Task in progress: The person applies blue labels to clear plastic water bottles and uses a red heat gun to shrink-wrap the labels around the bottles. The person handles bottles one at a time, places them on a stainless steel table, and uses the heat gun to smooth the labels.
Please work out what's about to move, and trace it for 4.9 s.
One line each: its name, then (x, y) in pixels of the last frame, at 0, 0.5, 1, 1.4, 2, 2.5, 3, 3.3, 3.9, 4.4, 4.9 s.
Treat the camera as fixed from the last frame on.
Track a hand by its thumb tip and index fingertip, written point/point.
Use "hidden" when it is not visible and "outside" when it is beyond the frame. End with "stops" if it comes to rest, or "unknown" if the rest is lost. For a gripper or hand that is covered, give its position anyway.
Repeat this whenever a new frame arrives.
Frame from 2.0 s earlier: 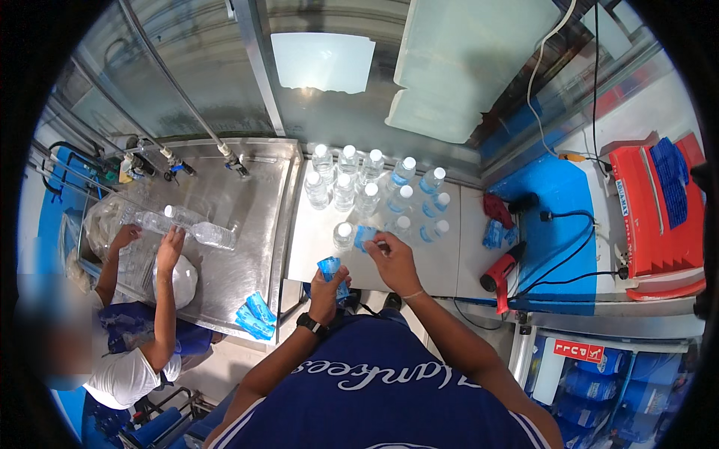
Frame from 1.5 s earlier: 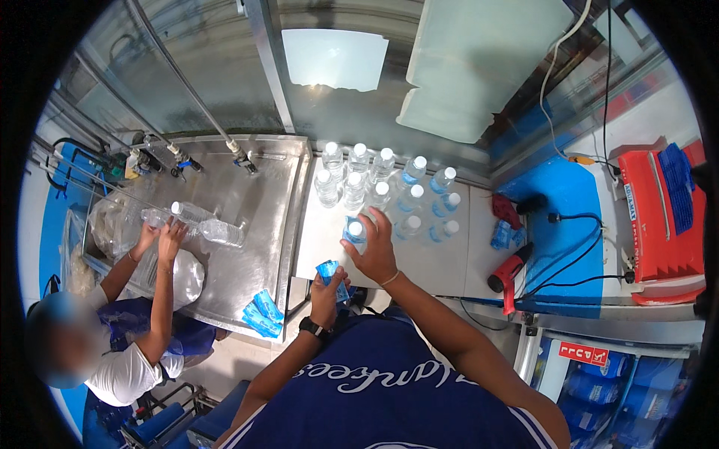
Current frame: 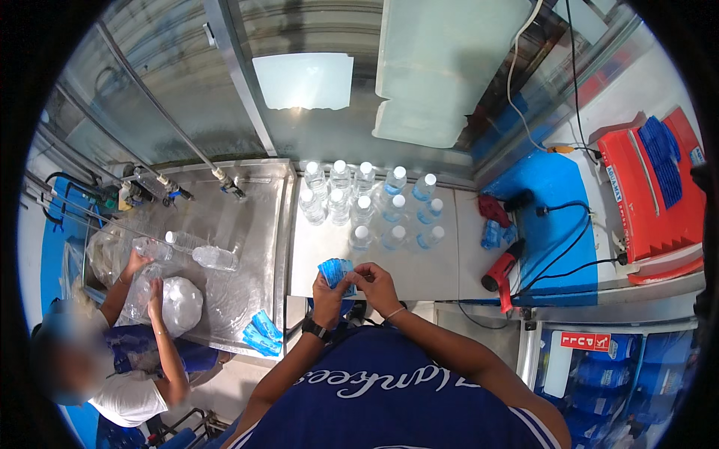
stack of blue labels: (335, 274) (330, 272) (326, 279) (326, 280) (335, 273) (336, 258) (340, 256) (339, 262) (335, 274) (336, 268) (331, 258)
blue label sleeve: (346, 271) (376, 227) (364, 166) (362, 174) (361, 190) (362, 181) stops
blue label sleeve: hidden hidden hidden hidden hidden hidden (364, 238) (363, 208) (356, 212) (354, 217) (338, 210)
left hand: (350, 275)/(343, 267) (342, 270)/(339, 267) (330, 271)/(333, 271) (329, 272)/(331, 270) (338, 265)/(338, 262) (348, 255)/(339, 246) (351, 251)/(347, 246) (341, 253)/(346, 252) (334, 263)/(339, 263) (339, 263)/(339, 257) (350, 254)/(337, 247)
right hand: (351, 274)/(352, 273) (384, 229)/(385, 232) (366, 171)/(367, 166) (370, 176)/(370, 167) (367, 180)/(363, 180) (359, 235)/(358, 224) (370, 233)/(369, 236) (374, 222)/(376, 218) (372, 220)/(363, 207) (370, 218)/(363, 210) (352, 248)/(351, 248)

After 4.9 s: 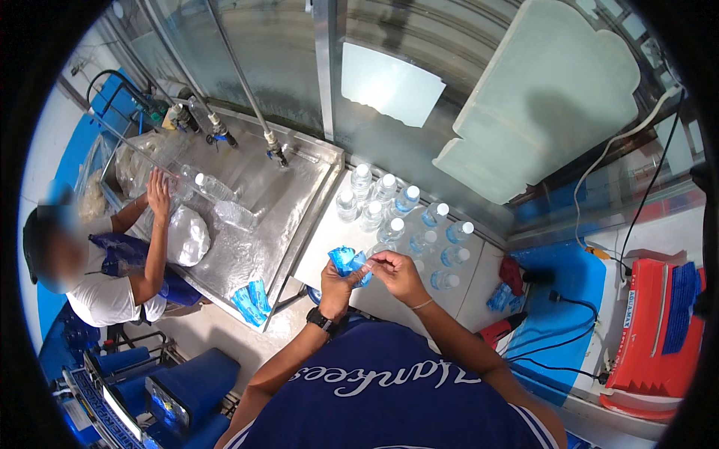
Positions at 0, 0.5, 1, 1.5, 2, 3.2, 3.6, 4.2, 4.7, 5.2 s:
stack of blue labels: (346, 263) (344, 265) (331, 275) (337, 272) (342, 260) (328, 273) (338, 264) (347, 243) (345, 246) (336, 252)
blue label sleeve: (358, 262) (384, 220) (375, 204) (368, 208) (370, 219) stops
blue label sleeve: hidden hidden hidden hidden (354, 253) (384, 190) stops
blue label sleeve: hidden hidden hidden hidden hidden hidden hidden (359, 246) (370, 191) (355, 178)
left hand: (365, 266)/(355, 254) (354, 262)/(353, 259) (338, 268)/(340, 268) (342, 264)/(346, 264) (358, 261)/(351, 252) (338, 268)/(336, 267) (344, 262)/(342, 254) (367, 250)/(358, 235) (350, 241)/(351, 238) (339, 244)/(342, 245)
right hand: (369, 262)/(368, 261) (389, 221)/(391, 221) (376, 218)/(374, 205) (374, 215)/(370, 208) (358, 259)/(361, 253) (391, 192)/(386, 183) (388, 199)/(381, 183) (371, 250)/(373, 244) (376, 191)/(378, 194) (357, 179)/(354, 169)

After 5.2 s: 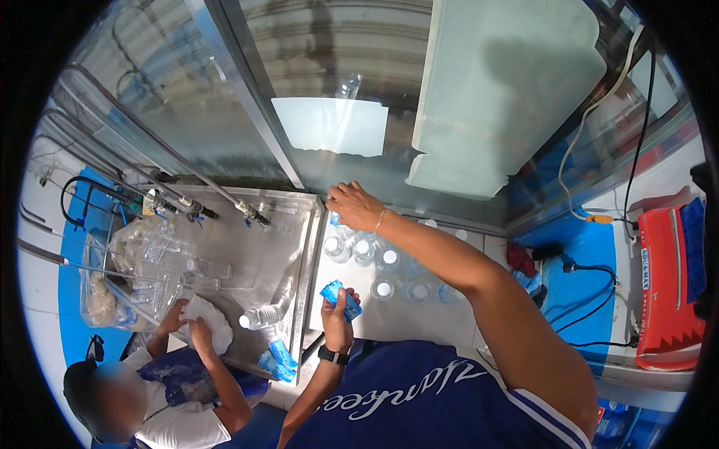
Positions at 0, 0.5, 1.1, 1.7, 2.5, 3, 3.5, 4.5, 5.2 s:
stack of blue labels: (339, 297) (335, 293) (335, 286) (332, 291) (248, 317) (256, 327) (385, 336) (325, 293) (357, 332)
clear water bottle: (262, 318) (262, 318) (262, 318) (262, 318) (264, 314) (265, 321) (397, 332) (354, 280) (355, 292)
blue label sleeve: hidden hidden hidden (343, 245) (327, 246) (336, 252) stops
left hand: (339, 290)/(343, 289) (337, 290)/(337, 281) (345, 284)/(341, 279) (341, 286)/(334, 280) (260, 318)/(241, 310) (268, 323)/(254, 314) (398, 343)/(392, 325) (341, 289)/(331, 276) (345, 327)/(361, 314)
right hand: (338, 219)/(333, 210) (342, 222)/(339, 222) (340, 237)/(337, 219) (349, 252)/(351, 249) (336, 247)/(335, 247) (320, 271)/(317, 250) (389, 340)/(398, 314) (395, 352)/(396, 339) (354, 351)/(374, 326)

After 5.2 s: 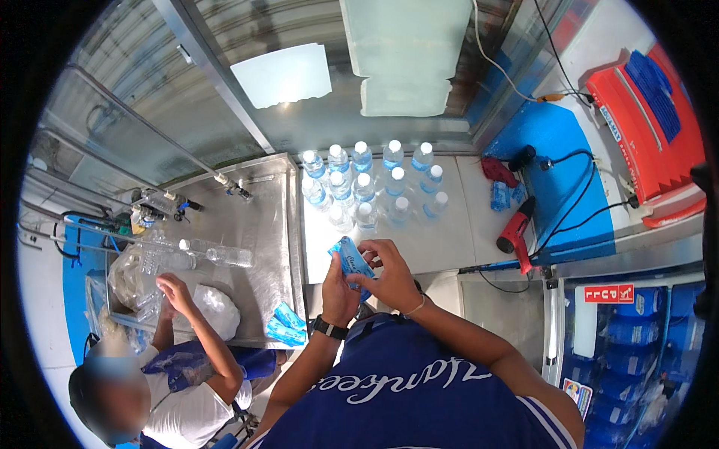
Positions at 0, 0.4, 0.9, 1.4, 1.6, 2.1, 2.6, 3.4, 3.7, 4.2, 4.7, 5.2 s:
stack of blue labels: (351, 258) (342, 259) (331, 272) (332, 281) (333, 282) (329, 276) (334, 262) (321, 281) (305, 283) (326, 274) (346, 268) (353, 269)
blue label sleeve: hidden (356, 252) (341, 219) (331, 215) (332, 220) (336, 221) stops
blue label sleeve: hidden hidden hidden hidden hidden hidden (344, 255) (378, 263) (393, 250) (400, 243) (405, 242) (422, 228)
left hand: (338, 255)/(352, 244) (360, 261)/(347, 245) (338, 267)/(335, 261) (336, 272)/(336, 270) (337, 273)/(337, 272) (331, 272)/(329, 264) (350, 261)/(341, 254) (337, 276)/(330, 274) (320, 276)/(311, 274) (344, 268)/(334, 265) (361, 263)/(353, 260) (371, 264)/(360, 260)
right hand: (352, 277)/(365, 247) (363, 256)/(364, 253) (350, 220)/(351, 216) (338, 222)/(329, 210) (340, 223)/(331, 218) (327, 246)/(323, 230) (353, 258)/(355, 257) (382, 257)/(380, 260) (398, 265)/(399, 254) (405, 250)/(407, 242) (412, 248)/(412, 238) (427, 237)/(428, 228)

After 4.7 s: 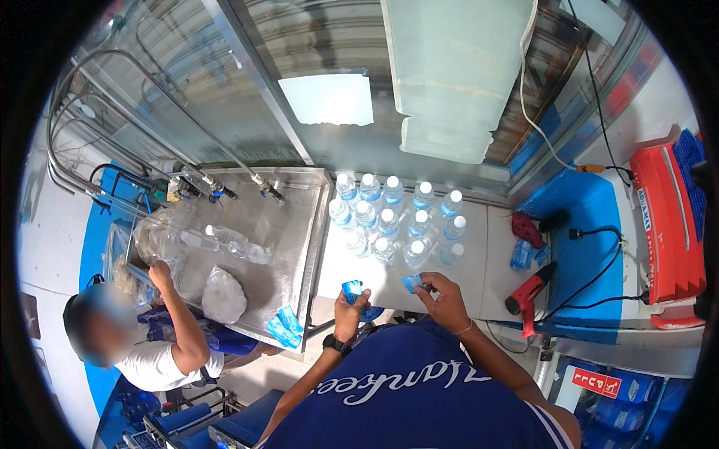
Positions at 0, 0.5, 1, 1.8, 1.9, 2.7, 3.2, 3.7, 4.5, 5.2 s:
red heat gun: (528, 294) (528, 294) (528, 294) (528, 294) (528, 294) (528, 294) (528, 294) (527, 295) (523, 290) (454, 192)
stack of blue labels: (353, 291) (359, 294) (386, 288) (374, 293) (372, 292) (362, 308) (335, 316) (279, 323) hidden hidden
blue label sleeve: (412, 283) (431, 274) (411, 284) (382, 287) (380, 286) hidden hidden hidden hidden hidden
left hand: (368, 291)/(362, 285) (377, 294)/(369, 287) (404, 294)/(394, 279) (379, 293)/(377, 287) (377, 293)/(376, 287) (367, 310)/(366, 301) (334, 313)/(333, 306) (267, 315)/(250, 306) (338, 193)/(340, 179) (336, 201)/(337, 178)
right hand: (417, 290)/(420, 280) (434, 283)/(438, 275) (417, 290)/(416, 287) (387, 295)/(386, 291) (385, 296)/(385, 291) (376, 309)/(376, 308) (367, 308)/(372, 302) (503, 315)/(514, 307) (512, 308)/(517, 304) (447, 234)/(441, 226)

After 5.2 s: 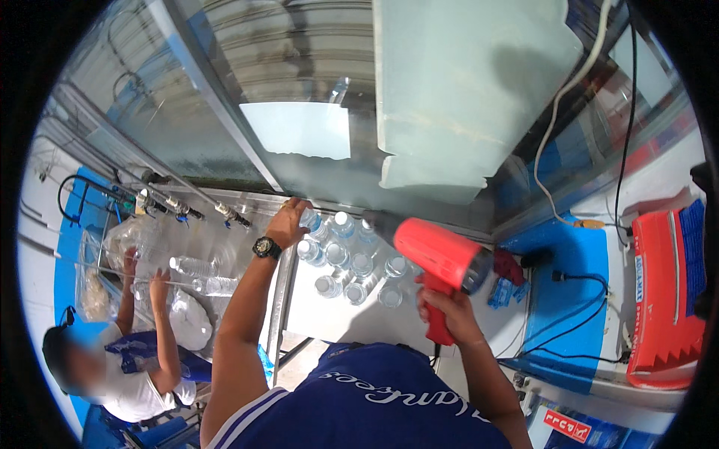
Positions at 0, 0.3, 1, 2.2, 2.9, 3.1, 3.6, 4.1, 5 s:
red heat gun: (438, 256) (379, 228) (372, 232) (412, 250) (407, 259) (401, 255) (393, 251) (452, 263) (424, 264)
clear water bottle: (310, 220) (316, 224) (306, 221) (304, 211) (298, 202) stops
clear water bottle: (343, 226) (343, 226) (343, 226) (343, 226) (337, 228) (334, 224) (328, 218) (329, 212) (322, 207)
blue label sleeve: (344, 230) (344, 230) (344, 230) (344, 230) (340, 232) (337, 228) (331, 224) (328, 220) (324, 213)
left hand: (307, 232)/(309, 207) (307, 228)/(314, 210) (302, 216)/(304, 203) (312, 200)/(293, 199) (329, 227)/(340, 219) (326, 224)/(333, 213) (334, 210)/(320, 200) (345, 210)/(336, 191) (356, 231)/(358, 217)
right hand: (426, 295)/(419, 281) (374, 261)/(370, 257) (367, 264)/(363, 259) (403, 288)/(397, 276) (397, 296)/(395, 282) (393, 294)/(391, 280) (387, 288)/(384, 277) (437, 302)/(432, 286) (414, 299)/(411, 289)

